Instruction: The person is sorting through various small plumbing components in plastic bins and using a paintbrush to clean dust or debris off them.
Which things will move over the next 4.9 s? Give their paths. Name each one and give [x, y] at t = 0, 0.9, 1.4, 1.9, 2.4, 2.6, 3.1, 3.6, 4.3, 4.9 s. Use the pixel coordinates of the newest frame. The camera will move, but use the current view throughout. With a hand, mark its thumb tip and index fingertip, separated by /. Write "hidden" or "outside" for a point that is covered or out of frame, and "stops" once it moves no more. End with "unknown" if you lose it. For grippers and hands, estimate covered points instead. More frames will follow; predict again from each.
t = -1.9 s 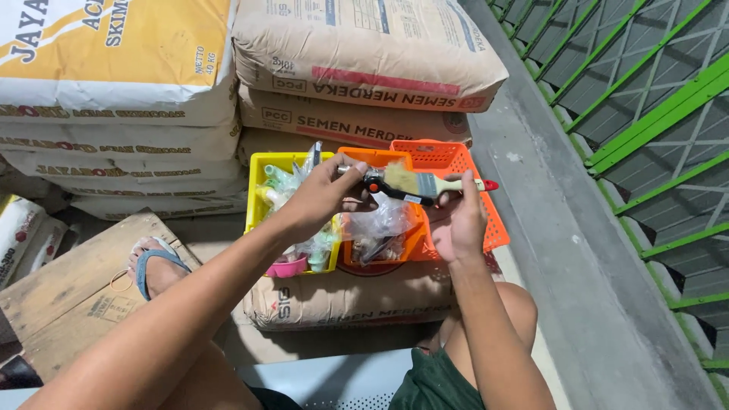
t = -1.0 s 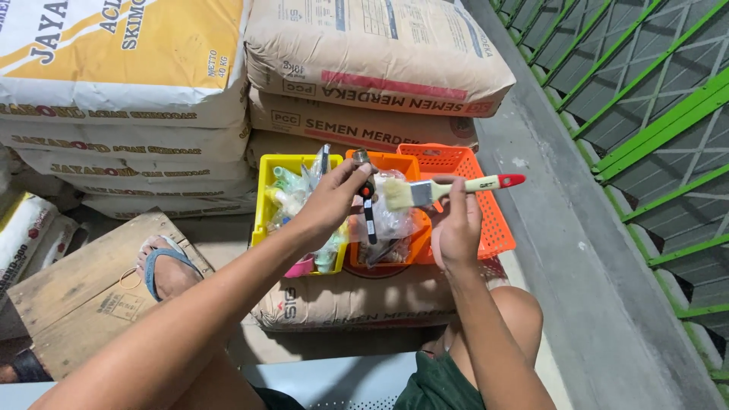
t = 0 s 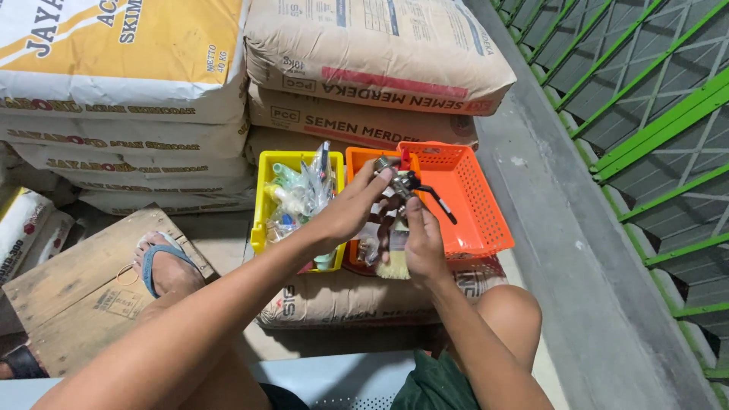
paintbrush with red-tipped cream handle: [398, 228] [375, 163] [386, 184] [385, 181] [360, 148] [374, 160] [364, 151] [342, 139] [354, 149] [358, 146]
metal faucet with black lever: [407, 186] [444, 174] [419, 184] [420, 179] [426, 177] [427, 178] [424, 179] [423, 180] [426, 180] [418, 188]
left hand: [381, 170]/[384, 165] [378, 158]/[376, 151] [403, 195]/[404, 175] [399, 193]/[408, 181] [379, 162]/[383, 155] [385, 172]/[395, 160] [377, 160]/[381, 150] [370, 156]/[366, 153] [382, 160]/[378, 165] [379, 157]/[373, 166]
right hand: [417, 197]/[379, 209] [455, 183]/[430, 194] [418, 198]/[410, 209] [431, 188]/[416, 208] [440, 184]/[423, 203] [436, 186]/[422, 205] [437, 185]/[422, 205] [437, 186]/[426, 210] [436, 186]/[419, 207] [412, 194]/[404, 221]

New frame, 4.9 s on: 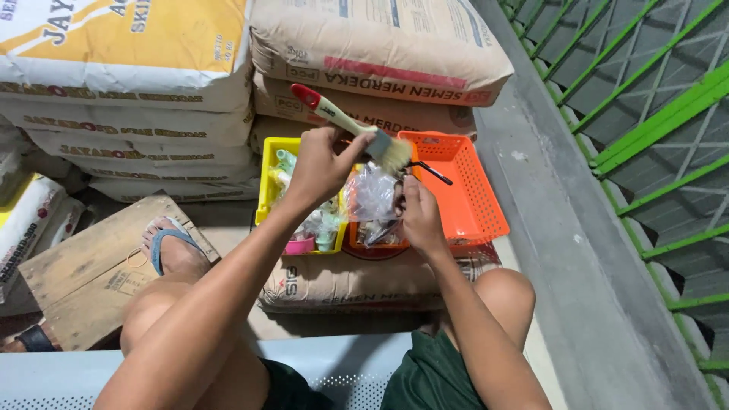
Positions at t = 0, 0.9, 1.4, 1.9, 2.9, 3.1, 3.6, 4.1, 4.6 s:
paintbrush with red-tipped cream handle: [354, 128] [369, 123] [351, 130] [335, 124] [331, 120] [340, 121] [358, 140] [381, 132] [363, 128]
metal faucet with black lever: [411, 170] [388, 189] [403, 173] [412, 165] [425, 161] [421, 160] [417, 164] [412, 172] [412, 169]
left hand: [374, 138]/[368, 148] [384, 134]/[379, 129] [364, 145]/[368, 136] [352, 133]/[346, 139] [343, 127]/[338, 128] [356, 134]/[349, 140] [375, 156]/[377, 146] [392, 146]/[398, 132] [378, 140]/[383, 127]
right hand: [406, 175]/[398, 202] [394, 186]/[407, 214] [423, 168]/[418, 198] [431, 168]/[415, 191] [447, 167]/[426, 188] [437, 165]/[423, 184] [430, 166]/[413, 188] [435, 170]/[420, 198] [435, 168]/[423, 196]

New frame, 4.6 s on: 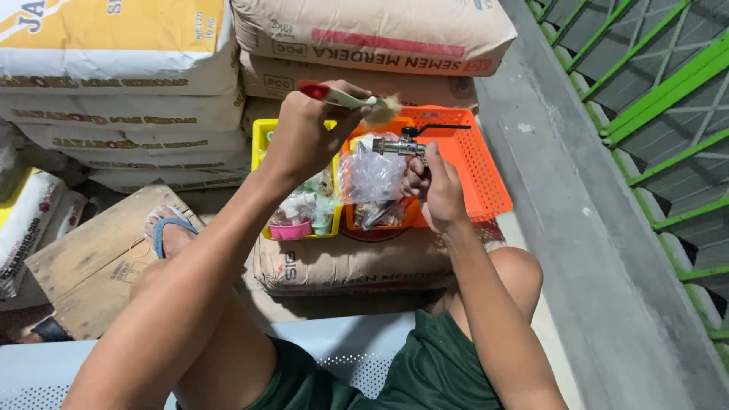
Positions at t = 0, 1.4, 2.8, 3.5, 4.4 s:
paintbrush with red-tipped cream handle: [351, 101] [368, 287] [327, 125] hidden [342, 123]
left hand: [367, 113]/[372, 99] [338, 308]/[375, 342] [343, 140]/[358, 148] [302, 374]/[356, 330] [355, 129]/[360, 108]
right hand: [432, 143]/[420, 173] [422, 145]/[412, 175] [416, 147]/[406, 174] [415, 145]/[405, 173] [410, 147]/[400, 174]

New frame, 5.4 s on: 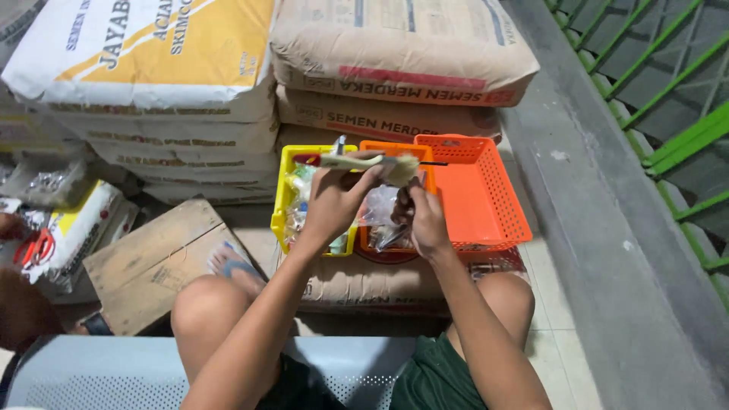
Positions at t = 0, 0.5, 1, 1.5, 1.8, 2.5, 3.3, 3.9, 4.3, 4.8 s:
paintbrush with red-tipped cream handle: [359, 165] [340, 193] [333, 210] [333, 228] [322, 215] [332, 237] [324, 244] [333, 235] [348, 241] [402, 155]
metal faucet with black lever: [417, 173] [408, 182] [401, 204] [404, 218] [389, 200] [400, 235] [383, 240] [359, 258] [364, 234] [370, 201]
left hand: [379, 168]/[379, 151] [362, 196]/[363, 179] [354, 208]/[354, 194] [360, 234]/[354, 220] [341, 210]/[338, 197] [352, 235]/[348, 225] [329, 239]/[342, 237] [348, 231]/[344, 260] [356, 251]/[346, 227] [383, 221]/[380, 182]
right hand: [410, 185]/[405, 202] [411, 196]/[403, 221] [407, 208]/[396, 238] [397, 230]/[389, 251] [396, 210]/[379, 230] [403, 241]/[383, 254] [398, 247]/[381, 270] [388, 272]/[397, 251] [369, 261]/[373, 251] [407, 187]/[399, 182]

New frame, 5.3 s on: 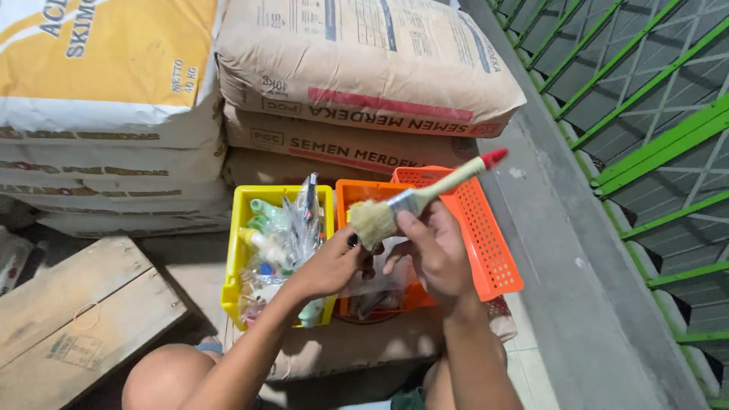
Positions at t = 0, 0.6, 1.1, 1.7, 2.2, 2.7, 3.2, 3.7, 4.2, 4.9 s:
paintbrush with red-tipped cream handle: [431, 191] [440, 236] [447, 253] [456, 240] [426, 250] [414, 271] [432, 270] [451, 254] [455, 254] [433, 262]
metal faucet with black lever: [359, 241] [336, 219] [341, 217] [351, 232] [335, 215] [335, 236] [345, 235] [361, 220] [369, 229] [355, 220]
left hand: [359, 242]/[382, 230] [335, 217]/[330, 258] [338, 236]/[347, 249] [363, 237]/[363, 219] [327, 218]/[351, 221] [324, 213]/[348, 233] [336, 220]/[352, 225] [364, 232]/[363, 214] [365, 243]/[372, 216] [353, 231]/[359, 208]
right hand: [401, 213]/[396, 207] [405, 228]/[412, 239] [415, 236]/[418, 250] [429, 231]/[419, 240] [395, 246]/[390, 254] [373, 269]/[361, 262] [386, 256]/[377, 234] [421, 238]/[425, 208] [422, 231]/[424, 209] [397, 244]/[392, 222]

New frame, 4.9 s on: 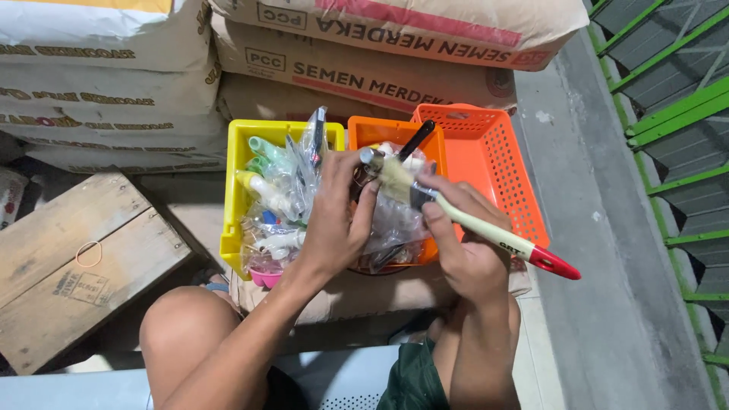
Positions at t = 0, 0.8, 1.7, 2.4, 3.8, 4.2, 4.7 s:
paintbrush with red-tipped cream handle: [469, 222] [477, 213] [494, 202] [495, 206] [473, 199] [479, 204] [475, 175]
metal faucet with black lever: [374, 166] [363, 189] [382, 196] [385, 205] [381, 212] [372, 189] [375, 178]
left hand: [371, 180]/[379, 151] [361, 184]/[370, 196] [373, 171]/[394, 216] [379, 184]/[398, 187] [368, 186]/[382, 182] [361, 191]/[374, 171] [358, 168]/[385, 174]
right hand: [426, 198]/[421, 171] [457, 188]/[449, 160] [475, 193]/[461, 164] [453, 189]/[439, 164] [464, 190]/[439, 171] [466, 190]/[431, 157] [457, 163]/[432, 134]

